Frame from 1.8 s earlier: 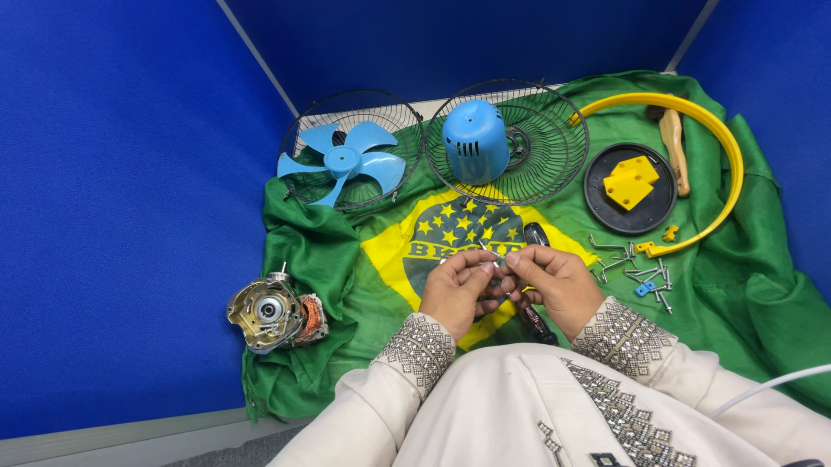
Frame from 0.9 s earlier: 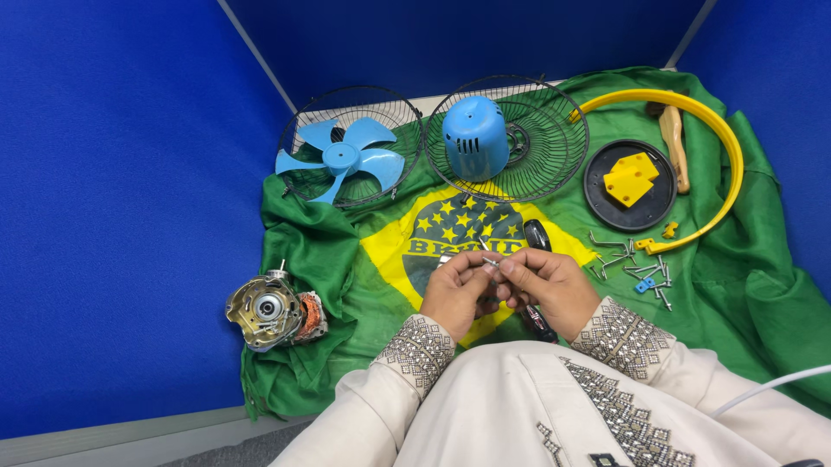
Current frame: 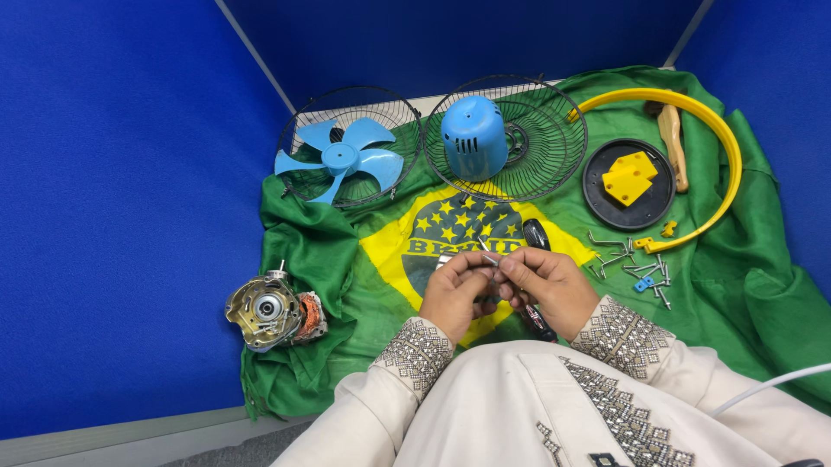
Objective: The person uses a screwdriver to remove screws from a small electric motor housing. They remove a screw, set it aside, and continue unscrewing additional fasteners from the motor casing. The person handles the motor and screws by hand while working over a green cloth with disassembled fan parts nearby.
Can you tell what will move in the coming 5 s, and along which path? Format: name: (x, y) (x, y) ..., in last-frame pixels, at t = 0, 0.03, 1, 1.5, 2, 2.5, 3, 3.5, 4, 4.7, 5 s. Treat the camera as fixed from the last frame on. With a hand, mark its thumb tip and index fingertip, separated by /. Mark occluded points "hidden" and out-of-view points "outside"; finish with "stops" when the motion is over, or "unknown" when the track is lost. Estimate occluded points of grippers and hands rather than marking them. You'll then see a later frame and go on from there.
long silver screw: (491, 259) (492, 259) (495, 259) (496, 258) (494, 260) (510, 261) (634, 288) (627, 292) stops
small silver electric motor: (479, 290) (479, 290) (479, 290) (479, 290) (479, 290) (479, 290) (479, 290) (470, 283) (461, 275) (464, 271) (460, 258)
screwdriver with red and black handle: (535, 320) (535, 320) (535, 320) (535, 320) (535, 320) (535, 320) (535, 320) (535, 320) (535, 320) (519, 294) (520, 294)
left hand: (490, 268)/(497, 258) (488, 269)/(496, 259) (491, 268)/(496, 261) (495, 268)/(500, 262) (492, 269)/(497, 264) (499, 272)/(500, 261) (479, 255)/(479, 245) (456, 247)/(458, 239) (483, 292)/(439, 246) (486, 287)/(450, 252) (485, 278)/(445, 244)
right hand: (511, 265)/(501, 276) (512, 264)/(502, 275) (511, 264)/(501, 276) (514, 264)/(504, 277) (511, 266)/(502, 279) (530, 268)/(520, 277) (636, 302)/(642, 306) (628, 309)/(647, 308) (557, 311)/(566, 291) (519, 321)/(519, 278) (523, 321)/(525, 282)

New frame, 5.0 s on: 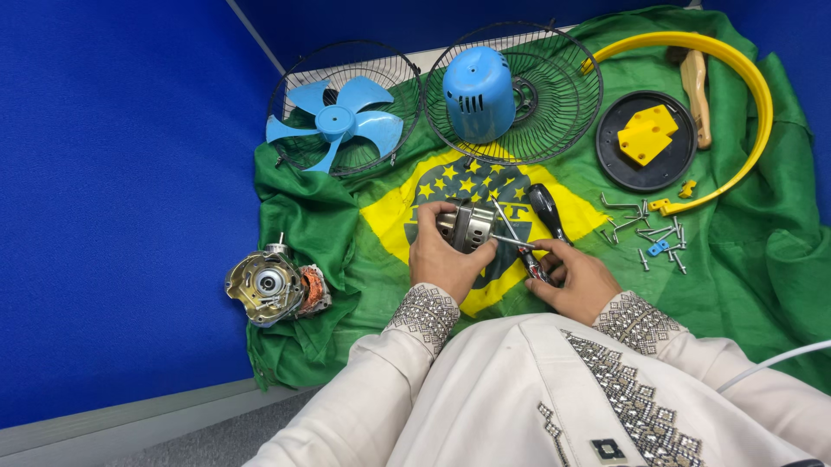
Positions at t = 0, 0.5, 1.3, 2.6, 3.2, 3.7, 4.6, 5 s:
small silver electric motor: (466, 227) (463, 239) (468, 257) (480, 269) stops
screwdriver with red and black handle: (532, 265) (534, 263) (537, 268) (579, 279) (571, 272) (578, 273) stops
left hand: (492, 246)/(449, 211) (488, 270)/(435, 217) (501, 281)/(433, 222) (474, 250)/(470, 233) stops
right hand: (531, 288)/(533, 247) (532, 286)/(536, 248) (537, 285)/(540, 253) (578, 290)/(572, 277) (575, 274)/(564, 276) (569, 288)/(570, 266) (568, 295)/(567, 264) (570, 297)/(571, 269)

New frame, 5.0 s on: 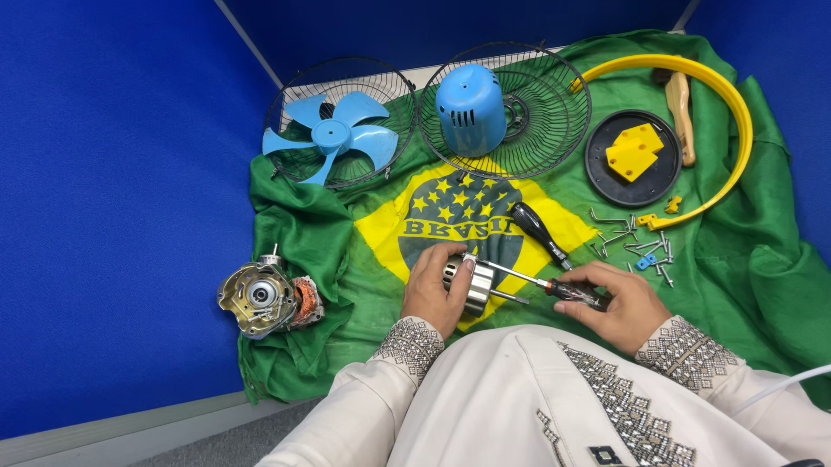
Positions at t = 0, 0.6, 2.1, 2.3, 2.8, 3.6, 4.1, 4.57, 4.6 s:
left hand: (467, 264)/(462, 247) (469, 264)/(464, 248) (462, 246)/(459, 250) (464, 243)/(459, 251) (462, 245)/(463, 253) (460, 247)/(464, 253) (461, 240)/(459, 249) stops

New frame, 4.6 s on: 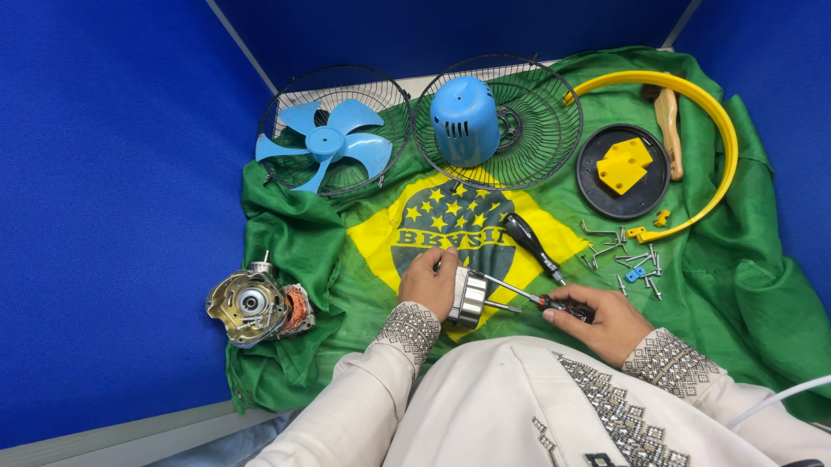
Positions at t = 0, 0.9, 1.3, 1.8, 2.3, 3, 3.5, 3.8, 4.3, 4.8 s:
screwdriver with red and black handle: (557, 306) (512, 274) (498, 266) stops
right hand: (548, 319)/(552, 304) (517, 292)/(509, 259) (471, 269)/(474, 268) stops

